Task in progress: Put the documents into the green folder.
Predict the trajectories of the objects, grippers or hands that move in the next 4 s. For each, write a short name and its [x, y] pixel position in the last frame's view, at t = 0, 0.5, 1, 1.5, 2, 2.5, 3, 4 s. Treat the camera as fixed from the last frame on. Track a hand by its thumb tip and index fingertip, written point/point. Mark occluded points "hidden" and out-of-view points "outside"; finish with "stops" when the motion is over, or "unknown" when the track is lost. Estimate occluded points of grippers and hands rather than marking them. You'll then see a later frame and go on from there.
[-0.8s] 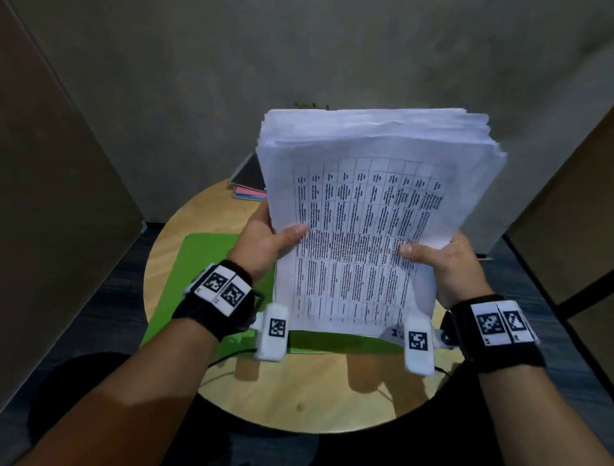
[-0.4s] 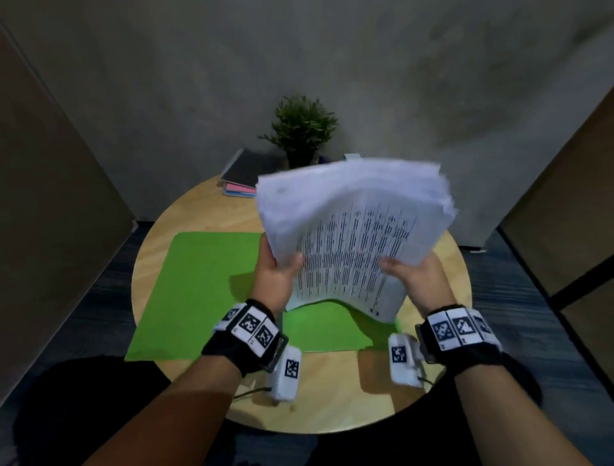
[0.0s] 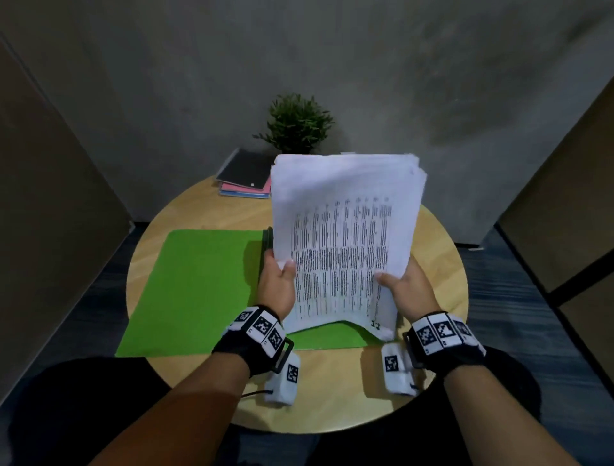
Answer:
stack of printed documents: [343, 245] [320, 276] [322, 279] [310, 304] [368, 345] [368, 345] [368, 345] [357, 291]
green folder: [240, 288] [240, 288] [240, 288] [239, 290] [233, 273] [318, 267] [332, 273] [341, 252]
left hand: [290, 256]/[275, 245] [272, 286]/[277, 285] [272, 283]/[271, 286] [169, 312]/[169, 311] [178, 238]/[186, 221] [280, 283]/[254, 271] [300, 301]/[284, 269] [316, 307]/[308, 263]
right hand: [375, 272]/[382, 253] [357, 286]/[365, 279] [365, 290]/[369, 282] [359, 285]/[367, 284] [357, 290]/[366, 288] [406, 266]/[386, 269] [396, 253]/[376, 278] [370, 317]/[367, 271]

